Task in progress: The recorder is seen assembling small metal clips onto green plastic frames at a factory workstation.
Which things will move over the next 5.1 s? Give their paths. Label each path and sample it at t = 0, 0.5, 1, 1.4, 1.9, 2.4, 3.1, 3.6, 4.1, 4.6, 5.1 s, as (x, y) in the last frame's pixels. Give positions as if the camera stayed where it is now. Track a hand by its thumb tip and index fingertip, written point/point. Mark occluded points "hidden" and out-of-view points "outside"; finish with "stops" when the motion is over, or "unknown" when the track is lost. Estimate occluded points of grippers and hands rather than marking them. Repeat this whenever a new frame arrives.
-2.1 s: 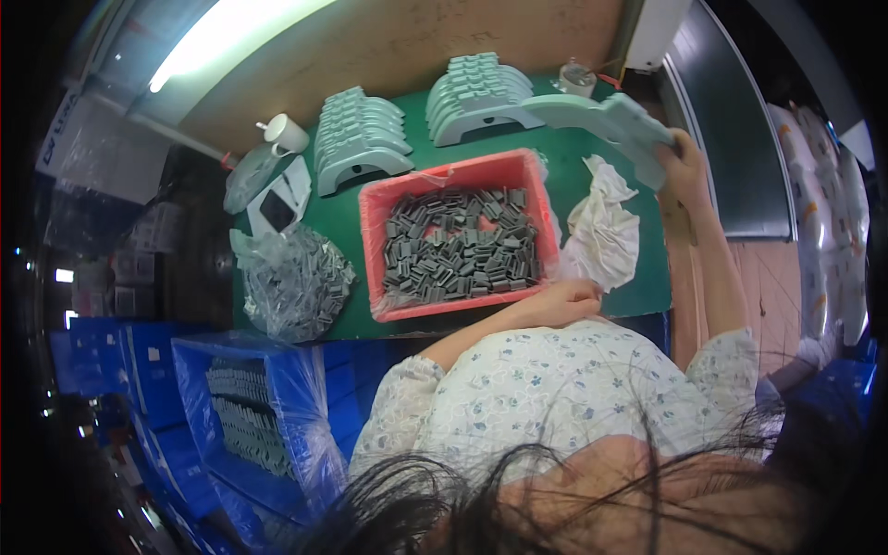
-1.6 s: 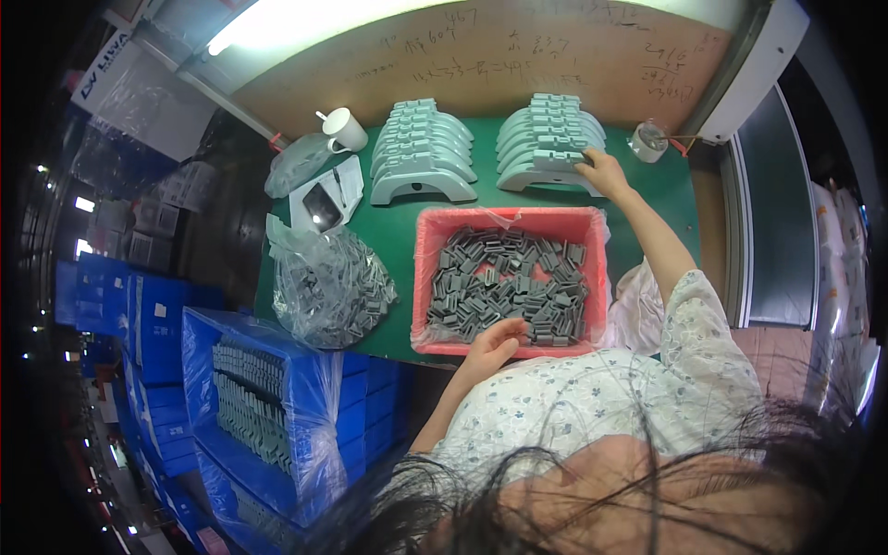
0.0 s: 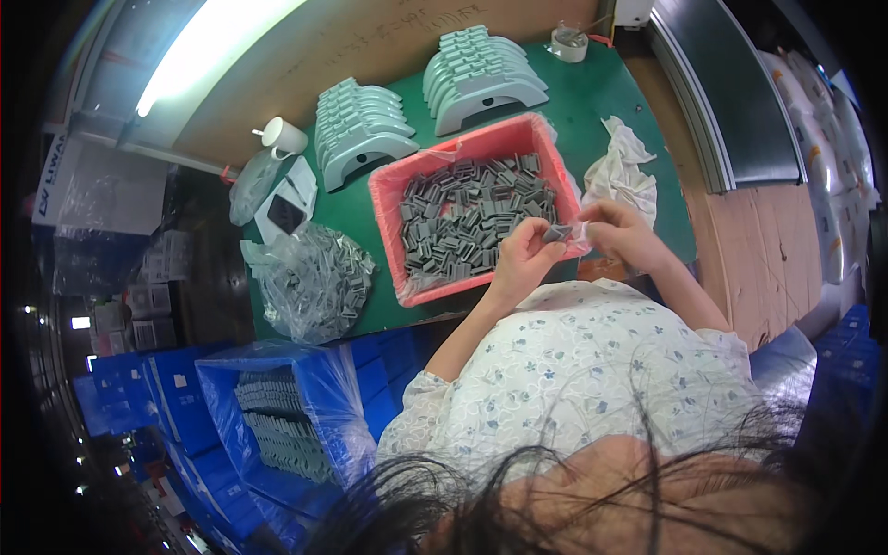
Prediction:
small black-handled knife: hidden (574, 243) (580, 259) (575, 263) (577, 263) (580, 263) (605, 257) (618, 254) (617, 258) (617, 252) (577, 226)
small gray clip: (556, 233) (554, 256) (564, 261) (562, 264) (569, 273) (568, 269) (558, 266) (276, 256) hidden hidden hidden
left hand: (556, 246)/(553, 235) (541, 248)/(560, 249) (556, 253)/(575, 257) (559, 259)/(579, 261) (561, 270)/(577, 276) (563, 263)/(581, 265) (560, 261)/(571, 267) (281, 251)/(274, 248) (444, 201)/(437, 199) (468, 200)/(457, 187) (542, 236)/(535, 217)
right hand: (592, 230)/(583, 221) (588, 247)/(576, 251) (584, 264)/(566, 252) (579, 267)/(564, 257) (601, 234)/(590, 227) (583, 268)/(567, 259) (561, 261)/(561, 259) (611, 207)/(604, 215) (611, 211)/(601, 220) (606, 212)/(599, 216) (549, 214)/(546, 214)

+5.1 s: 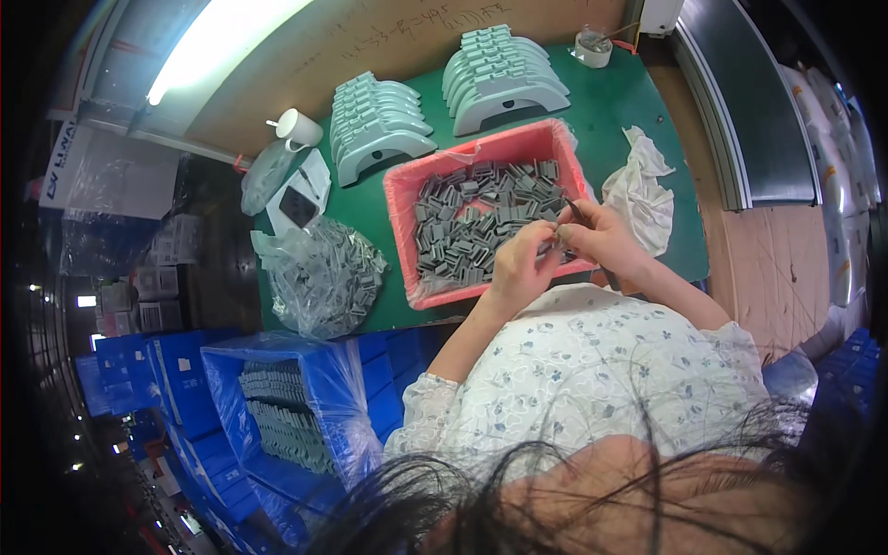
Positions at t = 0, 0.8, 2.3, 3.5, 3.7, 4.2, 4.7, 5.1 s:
small black-handled knife: (592, 240) hidden (586, 265) (596, 242) (604, 244) (620, 248) (620, 262) (622, 259)
small gray clip: (554, 234) (567, 253) (566, 263) (565, 273) (562, 268) (357, 237) hidden hidden
left hand: (557, 248)/(551, 229) (565, 254)/(576, 245) (576, 276)/(578, 256) (573, 285)/(576, 264) (570, 281)/(574, 261) (374, 240)/(351, 229) (390, 211)/(379, 202) (480, 210)/(471, 207)
right hand: (565, 226)/(562, 226) (591, 240)/(576, 242) (593, 272)/(573, 257) (600, 247)/(589, 235) (577, 261)/(574, 256) (618, 208)/(606, 212) (617, 225)/(601, 228) (621, 227)/(606, 231)

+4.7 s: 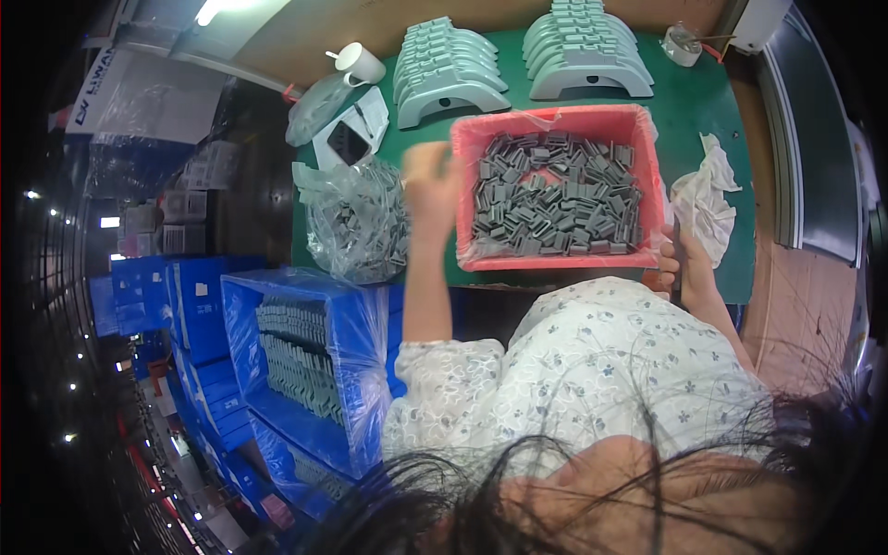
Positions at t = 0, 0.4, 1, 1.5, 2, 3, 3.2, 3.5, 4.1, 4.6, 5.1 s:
small black-handled knife: (677, 266) (680, 265) (658, 255) (650, 250) (642, 244) (646, 256) (644, 258) (634, 256) (651, 252) (663, 250) (670, 256)
small gray clip: hidden hidden (610, 223) (616, 223) (625, 240) (628, 253) (627, 255) (620, 253) (607, 246) hidden hidden
left hand: (456, 164)/(445, 153) (543, 180)/(533, 176) (620, 230)/(610, 208) (610, 218)/(619, 220) (613, 227)/(634, 237) (620, 241)/(636, 251) (619, 243)/(638, 253) (612, 242)/(628, 250) (605, 242)/(620, 254) (319, 214)/(302, 209) (528, 189)/(522, 185)
right hand: (682, 229)/(665, 228) (686, 232)/(670, 232) (637, 221)/(632, 224) (659, 215)/(643, 223) (645, 249)/(628, 234) (652, 262)/(632, 244) (649, 264)/(630, 247) (638, 259)/(621, 246) (613, 241)/(611, 235) (666, 207)/(658, 218) (675, 218)/(662, 227)

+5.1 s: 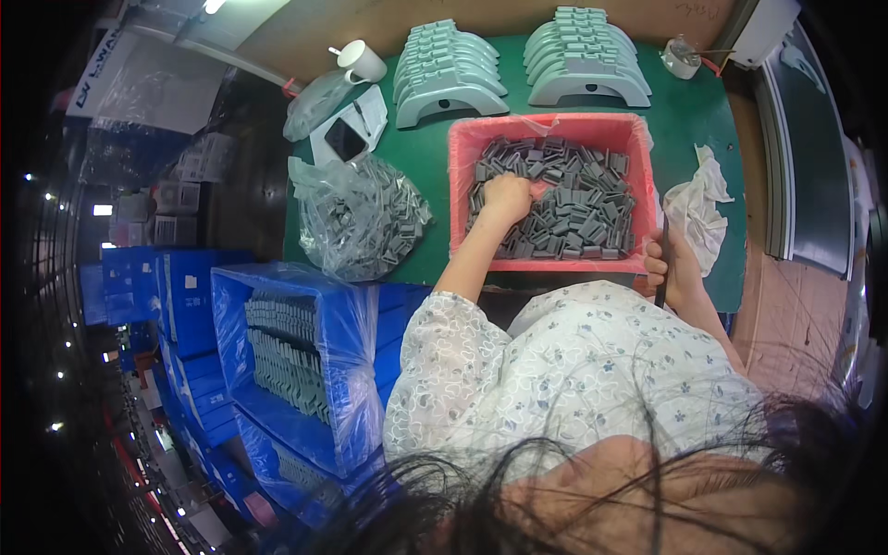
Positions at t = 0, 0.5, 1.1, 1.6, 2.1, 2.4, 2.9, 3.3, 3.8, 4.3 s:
small black-handled knife: (663, 264) (661, 265) (649, 266) (632, 251) (635, 266) (634, 269) (641, 269) (646, 268) (653, 268) (635, 282)
small gray clip: hidden (554, 192) (612, 230) (610, 252) (619, 267) (620, 272) (616, 283) (616, 290) (625, 290) (625, 293)
left hand: (526, 192)/(520, 188) (545, 184)/(550, 180) (608, 227)/(620, 219) (606, 250)/(619, 247) (614, 259)/(633, 264) (617, 266)/(634, 268) (615, 279)/(636, 274) (614, 287)/(632, 282) (620, 287)/(630, 297) (623, 290)/(639, 293)
right hand: (670, 227)/(657, 234) (648, 222)/(640, 223) (624, 235)/(612, 220) (640, 253)/(626, 244) (639, 274)/(622, 259) (636, 278)/(620, 263) (633, 289)/(616, 277) (636, 291)/(621, 280) (658, 277)/(645, 259) (643, 293)/(627, 279)

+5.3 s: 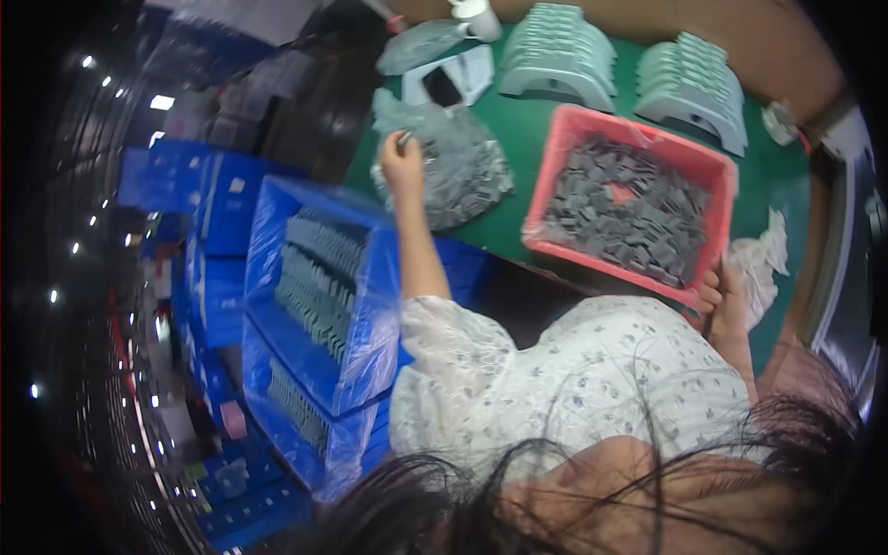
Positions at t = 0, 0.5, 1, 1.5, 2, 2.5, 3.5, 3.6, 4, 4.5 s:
small black-handled knife: (713, 301) (713, 296) hidden hidden hidden hidden (693, 279) (690, 278) (689, 278) (702, 270)
small gray clip: hidden hidden (669, 244) (672, 247) (662, 239) (675, 250) (677, 272) stops
left hand: (420, 144)/(405, 134) (623, 198)/(619, 190) (660, 221)/(672, 236) (663, 232)/(673, 240) (655, 223)/(658, 222) (668, 240)/(680, 244) (673, 258)/(682, 271) (673, 261)/(681, 273) stops
right hand: (726, 262)/(717, 264) (723, 278)/(712, 276) (698, 269)/(696, 249) (680, 265)/(677, 236) (682, 281)/(672, 245) (682, 253)/(679, 248) (693, 288)/(682, 268) (691, 286)/(681, 268) (694, 286)/(682, 270) (688, 272)/(676, 260)

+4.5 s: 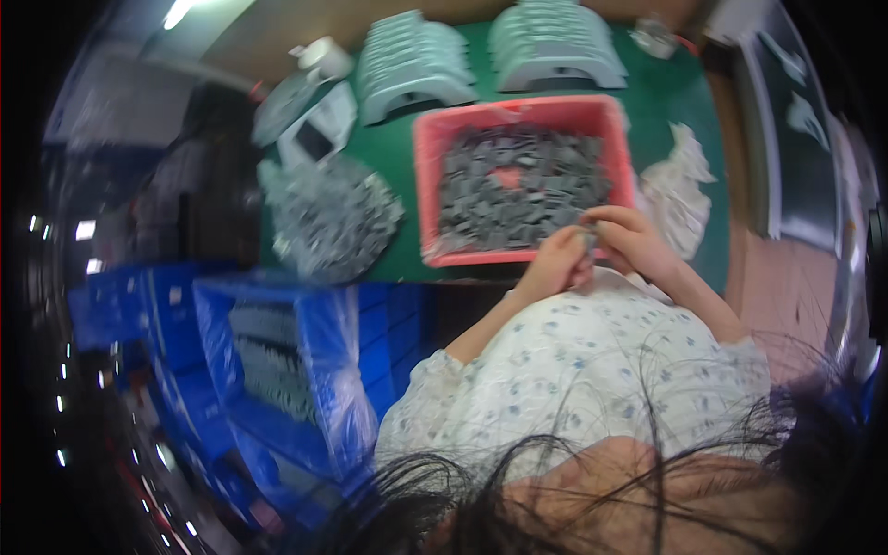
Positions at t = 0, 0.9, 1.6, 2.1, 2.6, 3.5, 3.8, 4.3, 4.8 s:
green curved plastic frame: (806, 119) (806, 119) (842, 151) (846, 155) (771, 124) (744, 116) (709, 133) (567, 183) (525, 204)
green curved plastic frame: (787, 61) (787, 61) (787, 61) (787, 61) (787, 61) (785, 143) (738, 226) (681, 278) (675, 270)
small black-handled knife: (619, 223) (637, 201) hidden hidden hidden hidden hidden hidden hidden
left hand: (583, 235)/(593, 239) (312, 175)/(288, 163) (671, 227)/(672, 211) (735, 175)/(721, 155) (739, 152)/(720, 139) (689, 184)/(698, 139) (643, 209)/(659, 163) (555, 248)/(566, 206) (512, 238)/(523, 205)
right hand: (599, 234)/(585, 226) (644, 203)/(646, 181) (796, 132)/(807, 135) (805, 177)/(816, 161) (783, 89)/(787, 81) (812, 136)/(799, 123) (754, 182)/(733, 172) (723, 230)/(694, 212) (710, 225)/(685, 209)

